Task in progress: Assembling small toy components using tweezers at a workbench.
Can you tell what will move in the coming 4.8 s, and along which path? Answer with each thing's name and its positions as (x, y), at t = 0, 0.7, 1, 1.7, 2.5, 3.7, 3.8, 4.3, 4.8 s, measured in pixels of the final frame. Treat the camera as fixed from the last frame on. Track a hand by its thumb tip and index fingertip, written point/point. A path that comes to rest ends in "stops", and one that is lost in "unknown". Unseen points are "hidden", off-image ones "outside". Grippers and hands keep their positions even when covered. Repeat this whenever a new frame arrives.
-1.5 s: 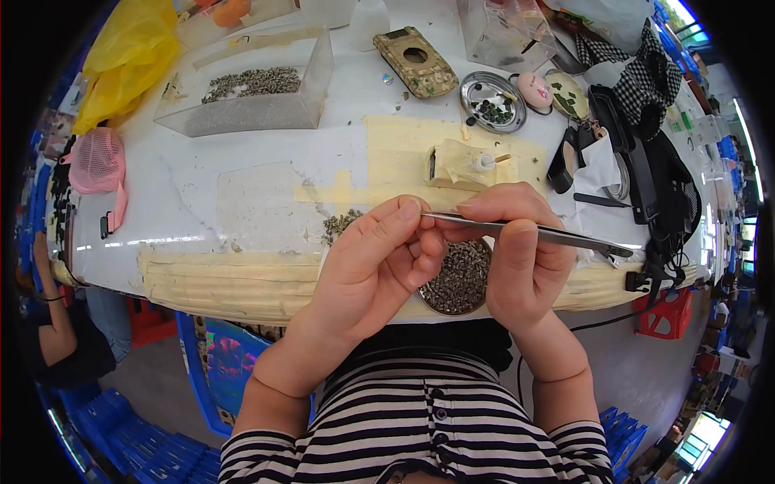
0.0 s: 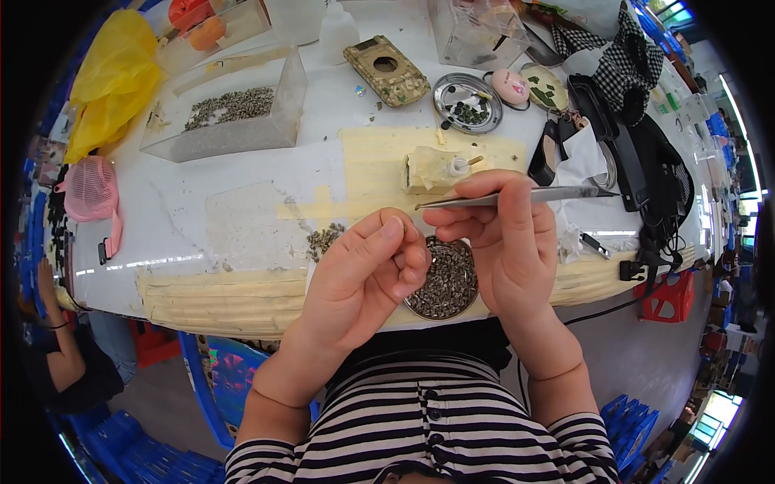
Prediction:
metal tweezers: (515, 197) (446, 339) (457, 338) (539, 260) (564, 177) (542, 241) (539, 240) (526, 237) (523, 234)
tiny olive toy part: (404, 221) (400, 225) (403, 223) hidden hidden (437, 227) (437, 224) stops
left hand: (383, 219)/(406, 238) (382, 219)/(407, 243) (385, 219)/(409, 241) (399, 232)/(420, 238) (402, 226)/(428, 240) (410, 223)/(436, 241) (410, 220)/(434, 241) (411, 219)/(434, 238) (410, 220)/(432, 232)
right hand: (523, 183)/(458, 190) (431, 333)/(417, 318) (431, 345)/(425, 312) (554, 267)/(496, 256) (532, 169)/(485, 188) (554, 237)/(489, 218) (548, 235)/(485, 219) (537, 232)/(476, 215) (535, 230)/(476, 216)

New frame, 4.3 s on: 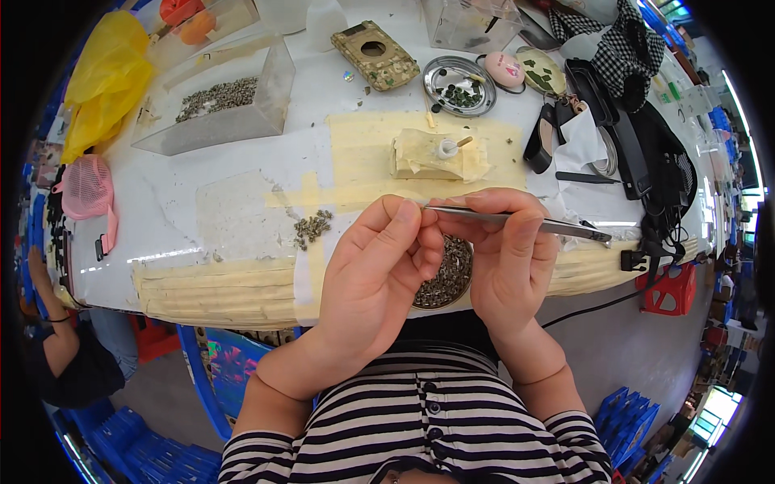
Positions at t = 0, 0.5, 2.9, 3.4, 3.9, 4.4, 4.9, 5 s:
right hand: (531, 216)/(466, 199) (529, 214)/(466, 199) (528, 212)/(464, 197) (528, 209)/(464, 196) (529, 211)/(465, 197) (528, 210)/(464, 196) (519, 209)/(454, 200) (517, 209)/(454, 201)

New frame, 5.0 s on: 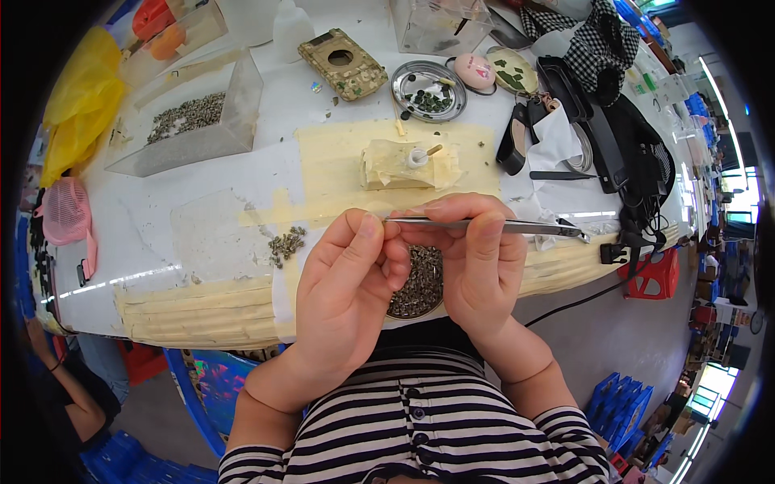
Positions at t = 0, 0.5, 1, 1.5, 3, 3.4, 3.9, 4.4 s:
metal tweezers: (486, 225) (526, 213) (539, 176) (557, 161) (497, 225) (492, 227) (494, 230) (492, 223)
right hand: (490, 217)/(426, 212) (529, 198)/(473, 192) (506, 172)/(495, 176) (518, 156)/(520, 156) (490, 223)/(437, 221) (492, 223)/(441, 222) (487, 227)/(437, 228) (505, 210)/(440, 218)

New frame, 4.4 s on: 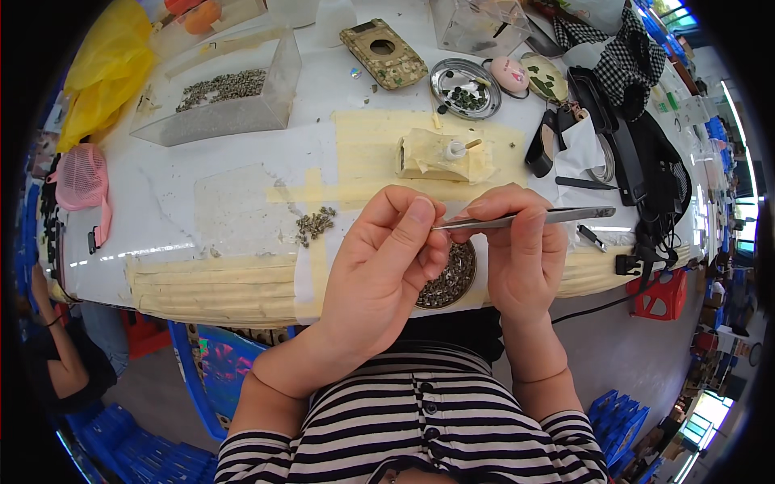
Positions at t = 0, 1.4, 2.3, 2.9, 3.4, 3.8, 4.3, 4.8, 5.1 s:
metal tweezers: (524, 219) (529, 222) (524, 200) (522, 203) (522, 209) (532, 227) (536, 241) (529, 215) (524, 210)
left hand: (413, 202)/(431, 210) (413, 200)/(428, 203) (411, 203)/(439, 225) (405, 205)/(441, 222) (400, 206)/(440, 225) (406, 206)/(446, 221) (405, 206)/(442, 223) (403, 204)/(440, 220) (400, 204)/(439, 214)
right hand: (538, 207)/(474, 210) (531, 209)/(477, 207) (550, 190)/(481, 189) (545, 195)/(474, 192) (539, 200)/(469, 199) (539, 219)/(479, 204) (522, 231)/(474, 214) (545, 206)/(474, 200) (540, 199)/(467, 197)

